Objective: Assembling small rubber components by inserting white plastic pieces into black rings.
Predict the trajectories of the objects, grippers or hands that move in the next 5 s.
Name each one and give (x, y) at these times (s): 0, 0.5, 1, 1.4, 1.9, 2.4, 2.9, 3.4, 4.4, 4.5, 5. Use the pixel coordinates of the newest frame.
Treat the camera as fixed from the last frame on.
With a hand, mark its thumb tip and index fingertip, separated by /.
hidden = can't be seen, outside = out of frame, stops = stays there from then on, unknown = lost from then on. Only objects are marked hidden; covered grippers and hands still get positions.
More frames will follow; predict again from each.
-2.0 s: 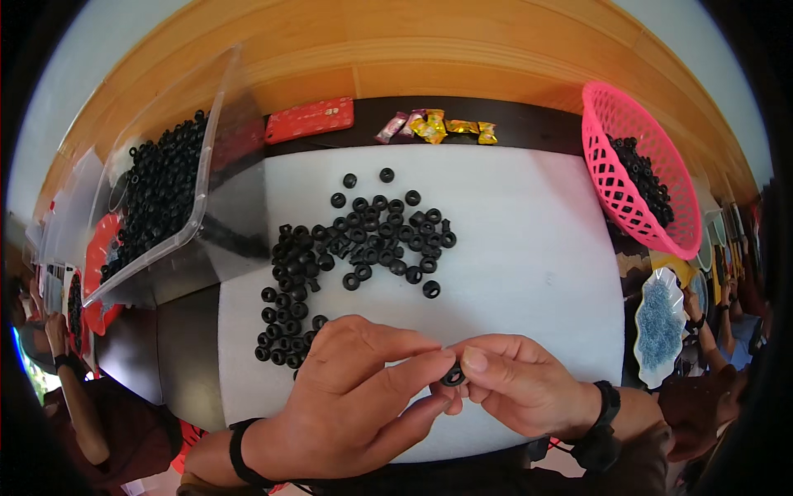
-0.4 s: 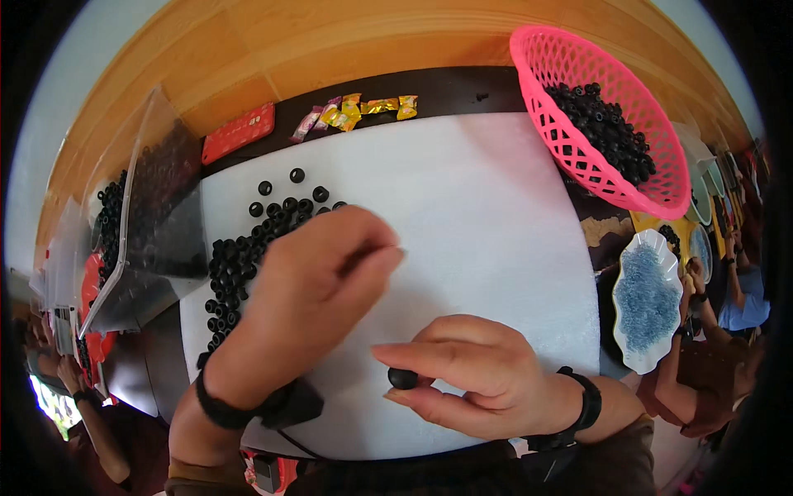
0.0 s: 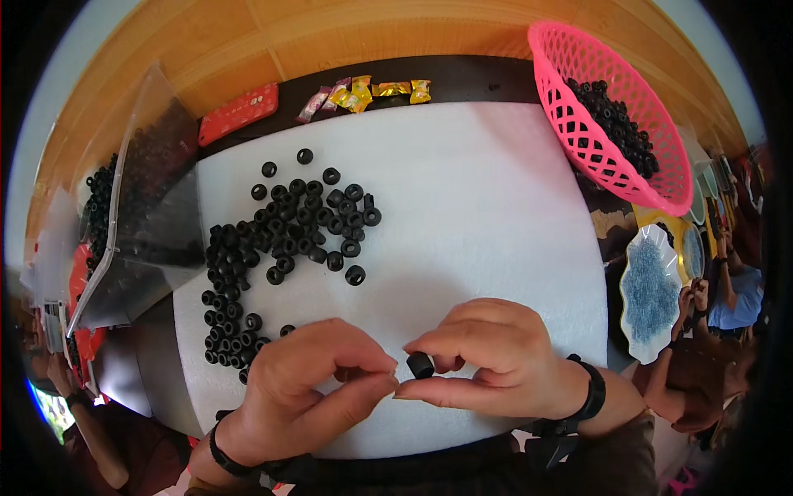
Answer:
black ring: (420, 365) (415, 387) (432, 407) (429, 379) (436, 347) (424, 353) (418, 360) (417, 368) (450, 336) (445, 343) (414, 360)
left hand: (382, 381)/(384, 364) (400, 398)/(407, 378) (411, 416)/(431, 391) (413, 393)/(420, 361) (262, 299)/(261, 280) (299, 324)/(301, 299) (292, 276)/(298, 263) (322, 240)/(320, 229) (384, 368)/(391, 342) (379, 358)/(386, 334) (360, 367)/(373, 334)
right hand: (408, 394)/(413, 350) (402, 417)/(431, 382) (425, 433)/(439, 405) (428, 410)/(412, 376) (431, 368)/(417, 349) (421, 371)/(411, 353) (415, 377)/(405, 360) (419, 385)/(403, 368) (447, 349)/(428, 337) (441, 357)/(423, 341) (411, 379)/(396, 356)

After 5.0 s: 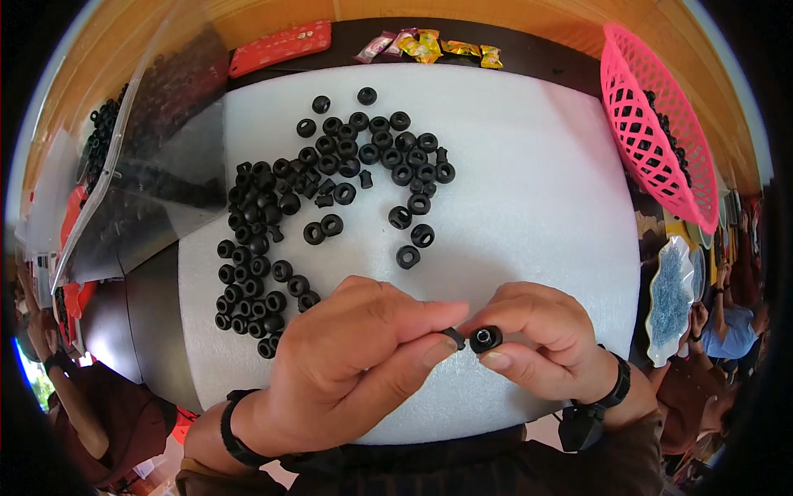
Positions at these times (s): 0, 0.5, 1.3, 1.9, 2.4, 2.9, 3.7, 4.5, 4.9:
black ring: (486, 339) (472, 352) (464, 355) (464, 364) (467, 357) (472, 358) (466, 366) (470, 356) (456, 358)
small black plunger plug: (454, 337) (456, 348) (455, 350) (452, 366) (456, 359) (460, 361) hidden (458, 345) (445, 357)
left hand: (435, 346)/(451, 307) (446, 360)/(462, 320) (444, 355)/(461, 322) (441, 372)/(465, 316) (443, 368)/(470, 317) (444, 368)/(471, 314) (434, 370)/(472, 324) (445, 359)/(439, 325) (455, 375)/(408, 350)
right hand: (478, 360)/(466, 333) (465, 378)/(464, 344) (456, 378)/(467, 347) (461, 384)/(463, 360) (465, 380)/(460, 358) (469, 376)/(460, 357) (472, 366)/(459, 367) (472, 353)/(463, 364) (482, 347)/(443, 365)

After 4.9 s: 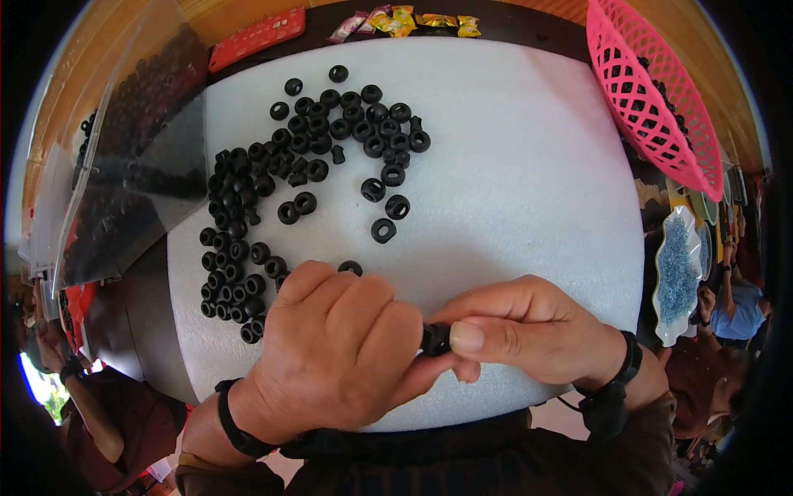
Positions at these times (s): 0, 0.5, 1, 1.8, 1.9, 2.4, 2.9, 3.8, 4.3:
black ring: (440, 339) (439, 343) (440, 358) (444, 357) (443, 357) (442, 358) (442, 354) (440, 354) (439, 362)
left hand: (443, 358)/(387, 330) (451, 359)/(388, 333) (455, 377)/(384, 360) (453, 364)/(389, 364) (451, 370)/(392, 363) (405, 368)/(402, 358) (390, 369)/(384, 371) (445, 361)/(391, 354) (449, 371)/(397, 360)
right hand: (465, 325)/(426, 347) (460, 344)/(430, 357) (452, 359)/(436, 370) (453, 357)/(439, 377) (457, 353)/(438, 372) (451, 359)/(435, 367) (451, 355)/(436, 365) (450, 357)/(436, 376) (458, 338)/(439, 382)

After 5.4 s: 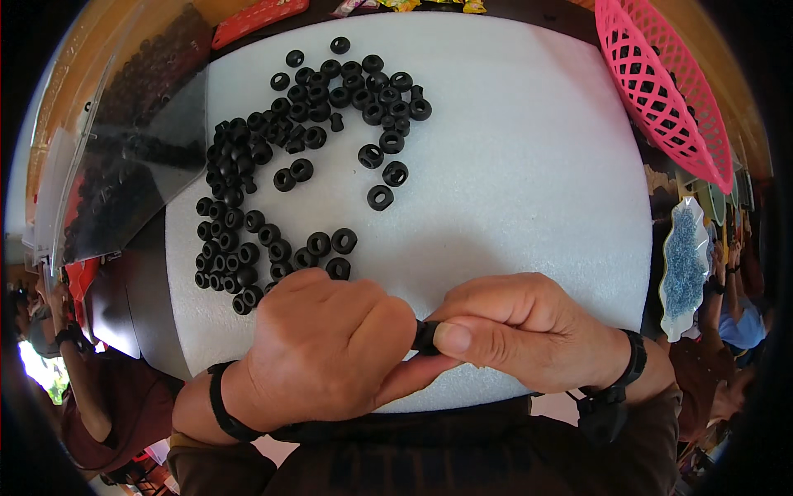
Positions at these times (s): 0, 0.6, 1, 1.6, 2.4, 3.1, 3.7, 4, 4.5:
black ring: (429, 337) (429, 342) (450, 335) (448, 335) (446, 341) (442, 338) (426, 332) (602, 169) hidden
small black plunger plug: (419, 335) (417, 332) (439, 345) (433, 344) (427, 334) (424, 330) (408, 326) (592, 164) hidden
left hand: (435, 356)/(367, 343) (433, 360)/(391, 339) (426, 379)/(408, 312) (416, 350)/(455, 310) (419, 352)/(421, 334) (436, 379)/(411, 328) (427, 365)/(383, 340) (402, 349)/(378, 320) (394, 325)/(387, 325)
right hand: (452, 333)/(432, 359) (451, 337)/(426, 357) (456, 361)/(438, 311) (457, 356)/(444, 300) (437, 365)/(449, 316) (437, 360)/(454, 320) (430, 361)/(452, 327) (632, 196)/(603, 180) (585, 275)/(557, 310)

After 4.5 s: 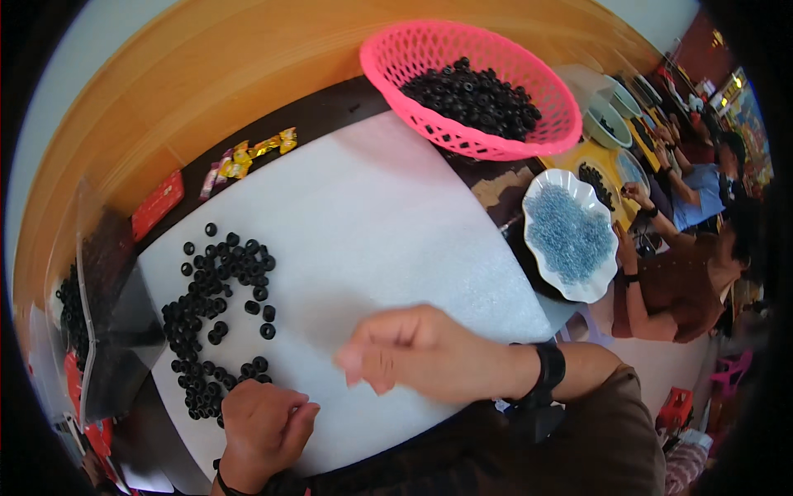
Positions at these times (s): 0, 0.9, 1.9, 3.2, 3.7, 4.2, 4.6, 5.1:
handful of small bluish springs: hidden hidden (562, 220) (331, 262) (346, 267) (360, 271) stops
left hand: (312, 406)/(302, 407) (375, 448)/(355, 445) (351, 437)/(346, 432) (349, 431)/(344, 430) (350, 433)/(347, 430) (348, 431)/(345, 428) (352, 426)/(349, 422) (441, 279)/(441, 265)
right hand: (357, 343)/(368, 366) (560, 222)/(569, 196) (557, 217)/(562, 212) (344, 273)/(357, 260) (327, 309)/(322, 254) (376, 284)/(390, 216) (450, 283)/(467, 225) (626, 124)/(602, 115)

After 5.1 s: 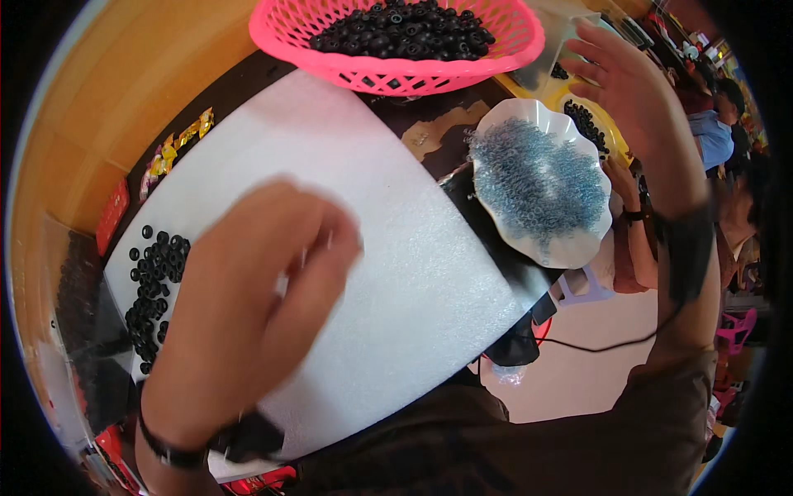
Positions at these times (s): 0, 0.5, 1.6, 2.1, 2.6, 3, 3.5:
pink plastic basket of black parts: (396, 32) (394, 37) (401, 22) (402, 26) (395, 34) (391, 34) (383, 44)
left hand: (332, 262)/(334, 242) (354, 124)/(351, 112) (371, 103)/(360, 105) (366, 105)/(346, 114) (401, 148)/(389, 144) (404, 153)/(390, 151) (244, 202)/(236, 179)
right hand: (603, 37)/(572, 32) (498, 30)/(485, 47) (495, 31)/(477, 46) (493, 33)/(477, 50) (488, 32)/(475, 62) (490, 30)/(477, 53) (500, 39)/(485, 59)

